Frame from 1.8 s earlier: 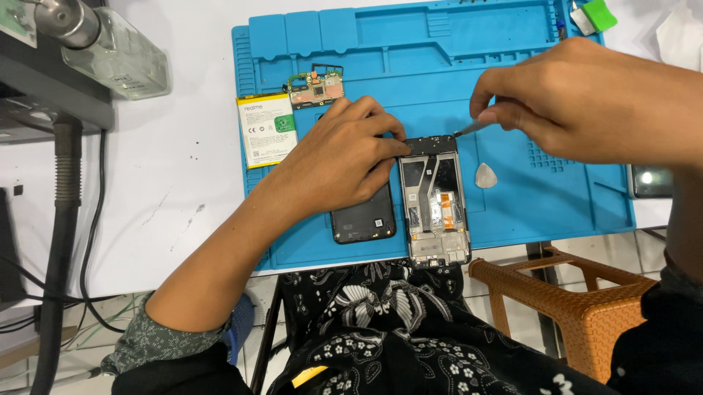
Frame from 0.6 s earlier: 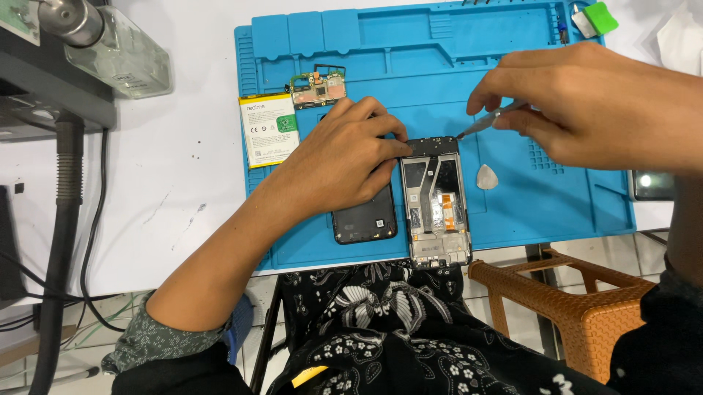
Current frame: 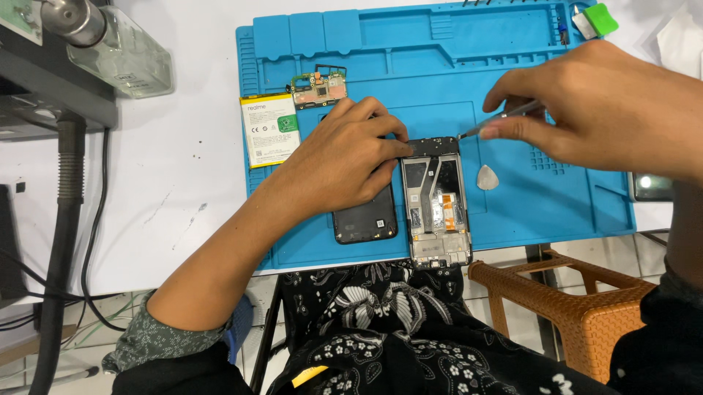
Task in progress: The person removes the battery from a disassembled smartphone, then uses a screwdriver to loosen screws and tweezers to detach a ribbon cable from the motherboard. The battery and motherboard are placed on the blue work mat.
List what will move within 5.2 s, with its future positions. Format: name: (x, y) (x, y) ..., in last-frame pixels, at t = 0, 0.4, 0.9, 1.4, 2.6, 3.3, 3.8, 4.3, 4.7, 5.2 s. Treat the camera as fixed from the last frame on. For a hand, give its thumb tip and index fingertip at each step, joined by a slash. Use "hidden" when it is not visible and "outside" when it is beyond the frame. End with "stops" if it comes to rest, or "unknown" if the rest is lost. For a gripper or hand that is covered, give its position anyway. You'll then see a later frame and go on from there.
slim gray precision screwdriver: (503, 117) (500, 119) (501, 124) (492, 120) (474, 122) (472, 126) (479, 119) (479, 119) (470, 126) (468, 127)
left hand: (397, 161)/(413, 148) (398, 160)/(412, 150) (414, 166)/(409, 152) (377, 172)/(345, 181) (385, 153)/(410, 145) (395, 153)/(409, 147) (396, 154)/(410, 146) stops
right hand: (493, 137)/(497, 109) (504, 126)/(494, 120) (498, 131)/(489, 119) (502, 122)/(494, 114) (478, 120)/(479, 122) (489, 121)/(476, 128) (480, 127)/(482, 126) (478, 129)/(497, 120) (471, 123)/(486, 125) (473, 123)/(476, 125)

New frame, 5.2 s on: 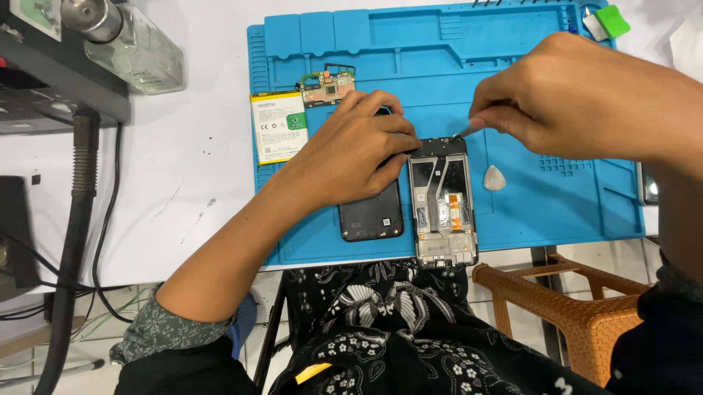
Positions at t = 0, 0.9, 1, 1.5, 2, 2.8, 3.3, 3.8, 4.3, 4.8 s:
slim gray precision screwdriver: (476, 127) (487, 120) (480, 128) (490, 122) (481, 129) (498, 121) (497, 122) (496, 122) (475, 130) (482, 124)
left hand: (408, 154)/(418, 147) (408, 153)/(417, 144) (408, 153)/(418, 146) (409, 154)/(419, 147) (407, 155)/(417, 146) (418, 157)/(409, 162) (403, 162)/(357, 177) (403, 155)/(410, 146) stops
right hand: (482, 124)/(485, 125) (483, 135)/(473, 120) (485, 122)/(487, 124) (502, 122)/(484, 122) (488, 129)/(490, 128) (498, 123)/(484, 118) (496, 129)/(497, 122) (494, 126)/(495, 120) (480, 129)/(481, 129) (481, 138)/(465, 117)

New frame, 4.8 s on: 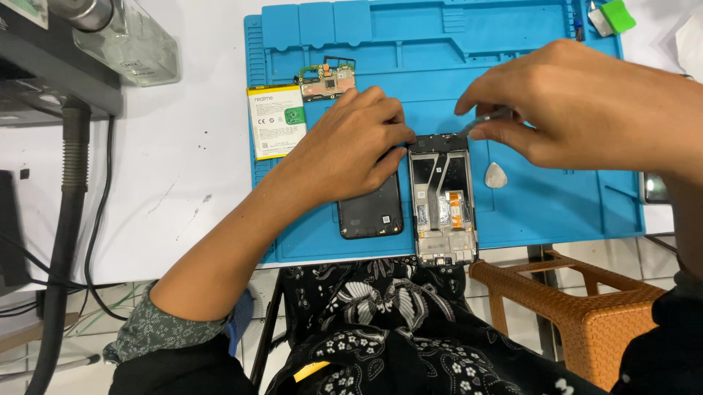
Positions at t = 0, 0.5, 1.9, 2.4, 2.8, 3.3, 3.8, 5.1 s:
left hand: (405, 150)/(411, 140) (405, 149)/(413, 140) (405, 150)/(413, 141) (407, 151)/(413, 140) (405, 151)/(413, 141) (407, 151)/(413, 140) (428, 169)/(423, 151) (401, 149)/(419, 143)
right hand: (484, 134)/(467, 112) (493, 127)/(481, 125) (490, 117)/(484, 118) (497, 120)/(472, 115) (493, 135)/(481, 109) (499, 128)/(487, 122) (500, 130)/(480, 122) (485, 109)/(499, 103)

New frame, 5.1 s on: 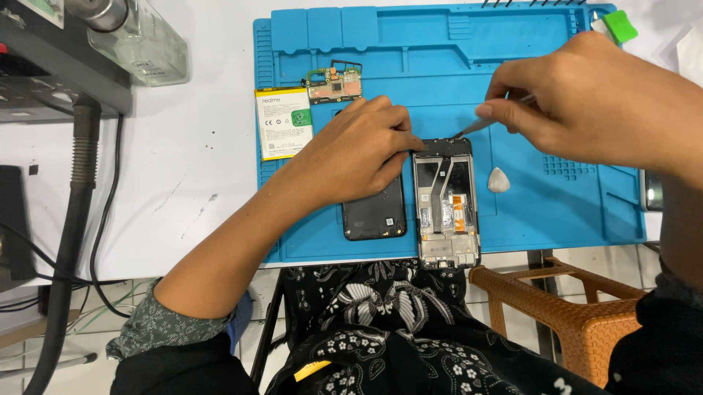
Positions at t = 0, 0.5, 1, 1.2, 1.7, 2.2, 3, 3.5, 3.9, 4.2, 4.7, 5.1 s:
left hand: (405, 152)/(423, 147) (405, 150)/(421, 146) (406, 151)/(423, 144) (406, 153)/(422, 145) (405, 152)/(422, 144) (405, 153)/(423, 145) (407, 152)/(424, 144) (406, 152)/(421, 146) (405, 152)/(422, 145) (428, 167)/(424, 140) (413, 168)/(379, 177) (406, 148)/(421, 145)
right hand: (489, 115)/(503, 109) (497, 119)/(485, 121) (495, 120)/(482, 117) (492, 111)/(487, 117) (494, 125)/(476, 107) (503, 111)/(481, 113) (490, 136)/(484, 108) (505, 121)/(488, 117) (504, 120)/(492, 115) (501, 129)/(487, 119) (499, 128)/(495, 125) (493, 132)/(488, 131)

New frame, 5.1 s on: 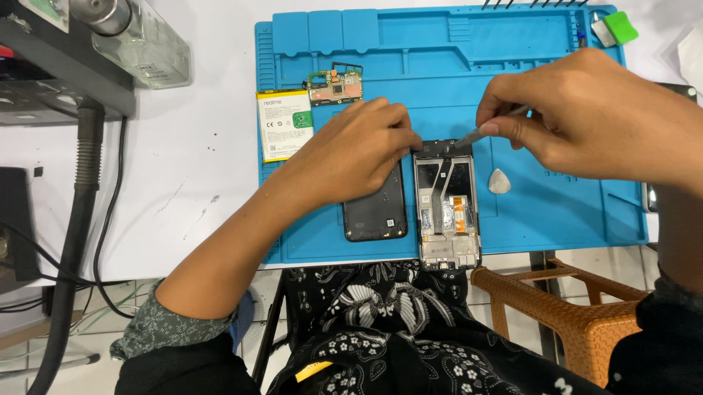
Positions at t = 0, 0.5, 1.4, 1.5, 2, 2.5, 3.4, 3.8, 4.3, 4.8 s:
slim gray precision screwdriver: (491, 126) (478, 136) (473, 135) (475, 135) (476, 132) (475, 134) (476, 136) (482, 134) stops
right hand: (492, 133)/(487, 132) (480, 136)/(485, 131) (476, 136)/(477, 133) (481, 139)/(473, 141) (485, 137)/(469, 140) (470, 142)/(479, 135) (490, 140)/(468, 140) (486, 150)/(466, 127) (495, 139)/(472, 133) (482, 150)/(476, 125)

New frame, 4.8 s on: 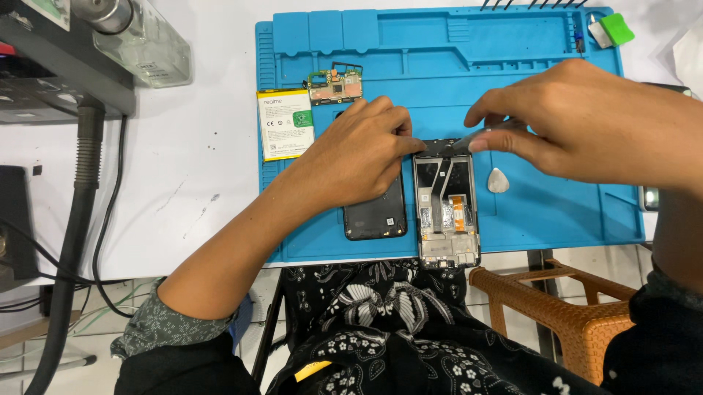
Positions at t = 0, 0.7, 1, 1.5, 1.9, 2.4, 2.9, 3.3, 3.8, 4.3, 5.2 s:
slim gray precision screwdriver: (481, 135) (484, 134) (489, 132) (486, 122) (483, 122) (476, 122) (467, 123) (469, 123) (472, 118) (470, 125) (471, 125)
left hand: (399, 153)/(423, 145) (402, 154)/(424, 146) (426, 173)/(424, 149) (408, 170)/(377, 180) (408, 160)/(422, 146) (407, 160)/(421, 150) stops
right hand: (482, 150)/(476, 126) (499, 139)/(476, 133) (502, 138)/(475, 129) (498, 125)/(487, 120) (496, 124)/(482, 121) (485, 121)/(483, 116) (483, 120)/(468, 125) (479, 122)/(467, 127) (467, 127)/(466, 109) (480, 122)/(463, 121) (478, 122)/(465, 123)

